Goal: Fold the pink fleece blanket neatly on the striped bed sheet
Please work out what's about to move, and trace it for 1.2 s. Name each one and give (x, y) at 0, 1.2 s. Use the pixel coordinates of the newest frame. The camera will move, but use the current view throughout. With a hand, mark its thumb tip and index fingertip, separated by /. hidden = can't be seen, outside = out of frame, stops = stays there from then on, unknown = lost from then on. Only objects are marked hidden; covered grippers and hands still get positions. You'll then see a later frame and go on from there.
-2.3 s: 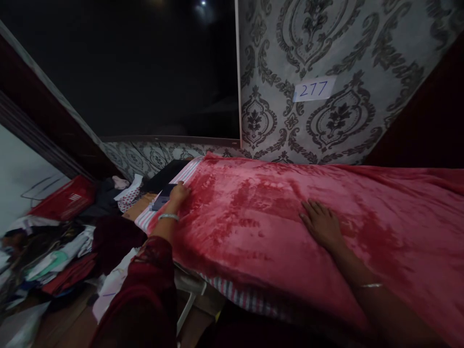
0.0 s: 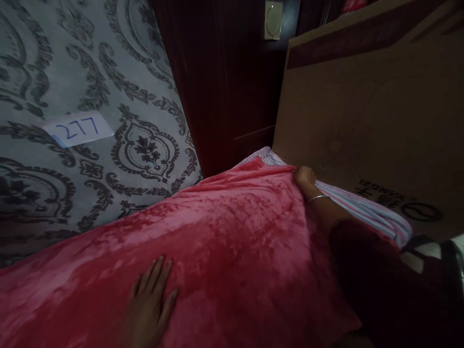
pink fleece blanket: (188, 266) (163, 287)
left hand: (169, 289)/(171, 262) outside
right hand: (290, 172)/(292, 173) (367, 204)/(368, 204)

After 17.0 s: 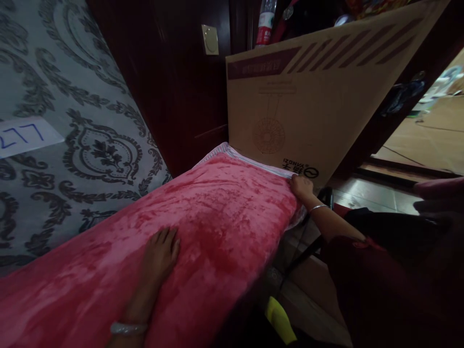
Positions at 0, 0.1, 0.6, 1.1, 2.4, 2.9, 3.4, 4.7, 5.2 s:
pink fleece blanket: (167, 256) (169, 258) (179, 253) hidden (187, 255) (188, 263) outside outside outside
left hand: (176, 240)/(176, 230) (176, 240)/(176, 231) (174, 245)/(176, 234) (175, 249)/(178, 233) (189, 248)/(177, 232) (137, 315)/(127, 295) unknown
right hand: (288, 180)/(290, 180) (281, 180)/(279, 178) (228, 166)/(228, 158) unknown

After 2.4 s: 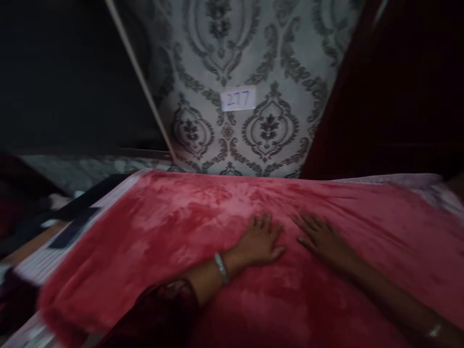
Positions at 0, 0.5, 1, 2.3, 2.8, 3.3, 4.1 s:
pink fleece blanket: (268, 246) (278, 264) outside outside outside stops
left hand: (285, 251)/(282, 225) (225, 251)/(225, 231) (52, 290)/(56, 283) (33, 295)/(40, 289) (138, 236)/(137, 219) (187, 232)/(187, 213) (238, 246)/(242, 226)

